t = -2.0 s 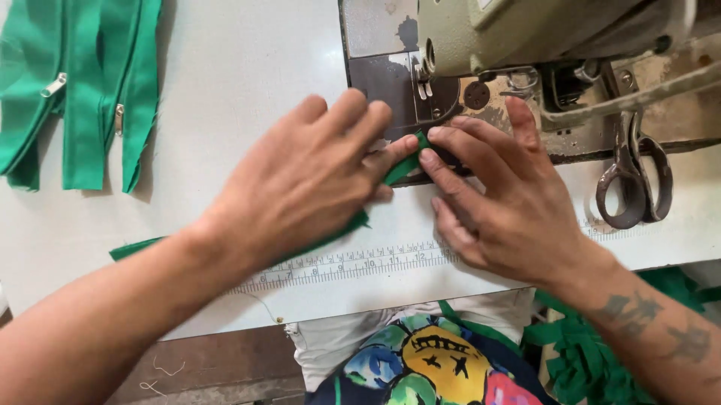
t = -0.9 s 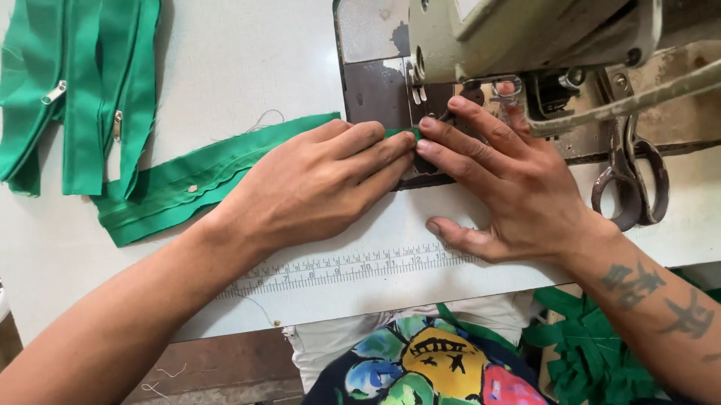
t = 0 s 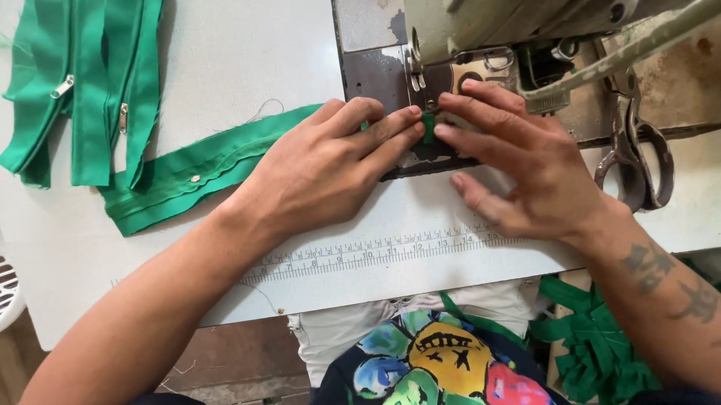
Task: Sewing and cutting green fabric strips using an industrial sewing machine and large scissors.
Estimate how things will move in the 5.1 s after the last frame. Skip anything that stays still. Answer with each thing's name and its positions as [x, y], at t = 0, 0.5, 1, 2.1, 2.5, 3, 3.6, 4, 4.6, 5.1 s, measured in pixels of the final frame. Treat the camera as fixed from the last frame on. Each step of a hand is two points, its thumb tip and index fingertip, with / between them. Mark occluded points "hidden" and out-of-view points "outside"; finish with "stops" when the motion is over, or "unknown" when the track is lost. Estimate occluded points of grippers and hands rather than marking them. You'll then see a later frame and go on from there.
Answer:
green zipper panel with fabric tab: [242, 158] [244, 159] [247, 159] [257, 157] [262, 155] [249, 163] [252, 164] [245, 165] stops
left hand: [386, 155]/[416, 121] [392, 158]/[414, 125] [395, 158]/[411, 131] [416, 122]/[432, 111] [397, 154]/[420, 116] [395, 158]/[422, 113] [397, 159]/[416, 114] [383, 157]/[415, 133] [397, 166]/[414, 132] [397, 165]/[409, 136]
right hand: [454, 177]/[437, 130] [431, 197]/[422, 136] [427, 207]/[426, 138] [441, 198]/[433, 138] [436, 204]/[427, 145] [440, 204]/[431, 138] [430, 197]/[423, 141] [438, 196]/[420, 139] [441, 108]/[419, 111] [435, 111]/[428, 117]

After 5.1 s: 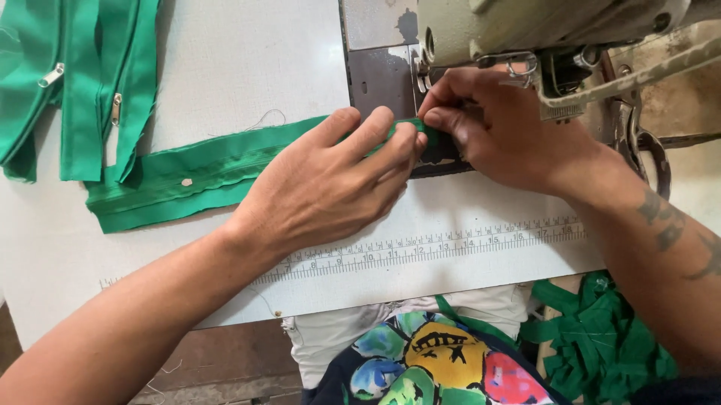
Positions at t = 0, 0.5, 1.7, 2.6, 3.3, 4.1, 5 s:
green zipper panel with fabric tab: [246, 165] [243, 166] [289, 234] [340, 269] [343, 274] [352, 276] [270, 233]
left hand: [401, 167]/[414, 137] [407, 168]/[417, 137] [455, 203]/[430, 132] [409, 117]/[411, 112] [407, 121]/[396, 114] [405, 204]/[418, 123] [370, 156]/[415, 107]
right hand: [438, 113]/[430, 118] [438, 113]/[421, 122] [451, 143]/[448, 133] [427, 138]/[442, 106] [428, 125]/[433, 118] [459, 165]/[443, 132] [430, 197]/[425, 143]

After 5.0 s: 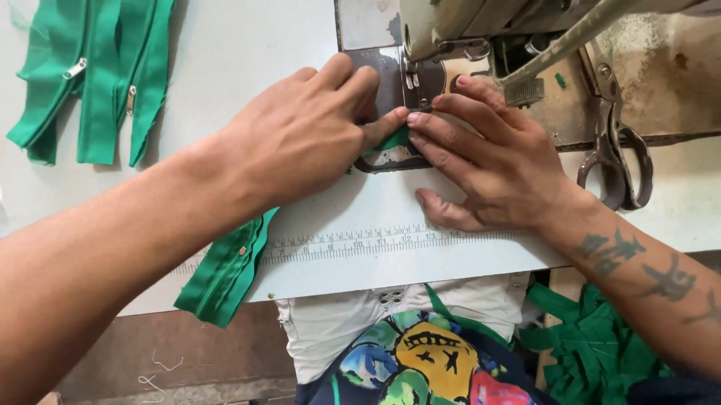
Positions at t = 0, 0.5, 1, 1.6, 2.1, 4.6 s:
green zipper panel with fabric tab: [265, 214] [229, 117] [235, 127] [237, 127] [247, 105] [211, 108]
left hand: [361, 146]/[404, 102] [329, 156]/[372, 128] [367, 150]/[402, 124] [365, 144]/[399, 126] [369, 115]/[406, 91] [385, 121]/[395, 80]
right hand: [415, 184]/[411, 133] [391, 202]/[407, 131] [432, 184]/[408, 132] [448, 144]/[416, 122] [463, 126]/[425, 93] outside

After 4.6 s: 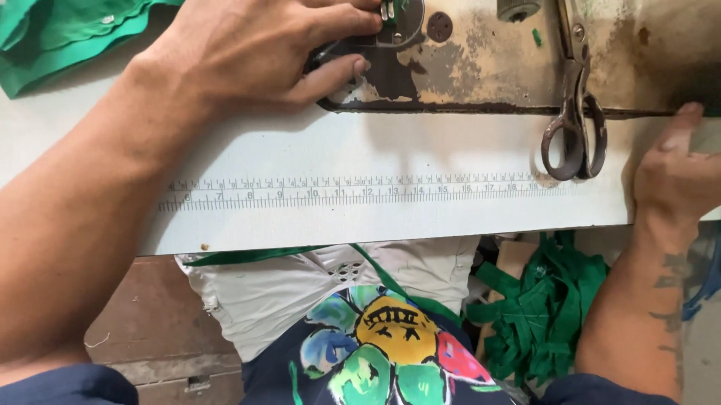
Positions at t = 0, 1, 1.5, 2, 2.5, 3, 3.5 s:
green zipper panel with fabric tab: [141, 13] [134, 12] [131, 12] [78, 52] [88, 181] [96, 161] [92, 164]
large metal scissors: [575, 68] [575, 68] [575, 68] [575, 68] [559, 151] [535, 193] [537, 181]

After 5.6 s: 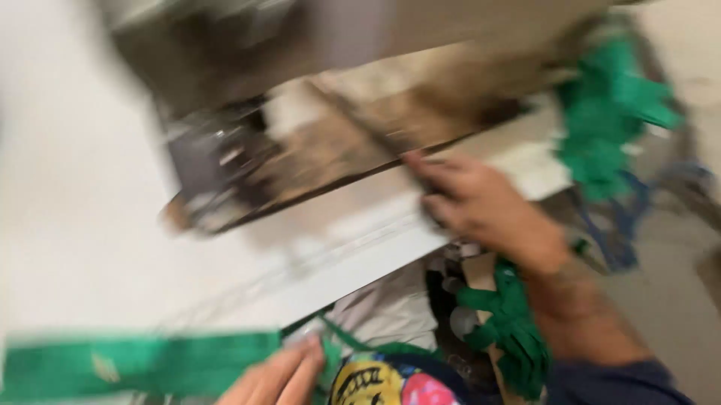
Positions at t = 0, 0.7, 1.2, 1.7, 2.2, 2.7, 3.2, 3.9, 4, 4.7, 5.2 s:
large metal scissors: [389, 146] [499, 68] stops
green zipper panel with split end: outside outside outside outside [140, 182] [162, 173] [162, 173] [162, 173] [162, 173] [154, 171] [163, 178]
long narrow green fabric strip: hidden [353, 232] [267, 286] [299, 301] [310, 279] [304, 277] [329, 305] [361, 254] [366, 251] [217, 154] [226, 171]
left hand: [312, 378]/[325, 356] [300, 271]/[289, 233] [220, 317]/[229, 292] outside [239, 155]/[220, 119] [244, 121]/[233, 84] [346, 326]/[339, 264] [301, 272]/[285, 279] [272, 272]/[252, 290] [281, 175]/[289, 138] [272, 144]/[277, 132]

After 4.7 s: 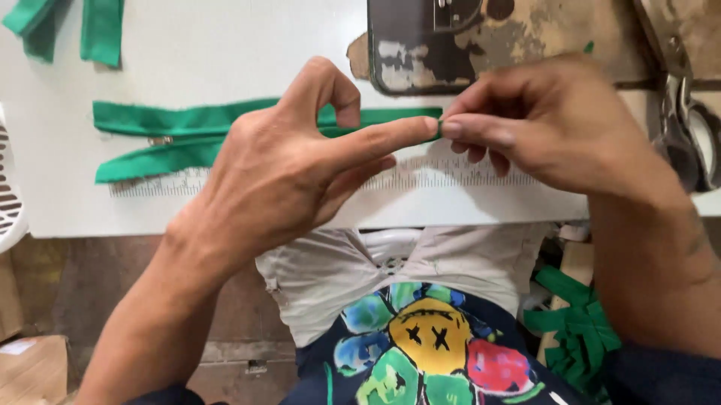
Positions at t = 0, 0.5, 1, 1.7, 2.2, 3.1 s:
green zipper panel with split end: [265, 133] [264, 142] [264, 143] [269, 94] [275, 54] [276, 41]
long narrow green fabric strip: [332, 126] [330, 149] [297, 168] [285, 158] [286, 122] [288, 113]
left hand: [393, 162]/[418, 121] [387, 126]/[396, 114] [383, 135]/[408, 125] [380, 98]/[415, 87] [392, 52]/[421, 42] [396, 36]/[422, 22]
right hand: [445, 134]/[444, 133] [428, 115]/[444, 126] [433, 122]/[442, 124] [450, 138]/[457, 88] [458, 106]/[465, 49] [455, 84]/[467, 23]

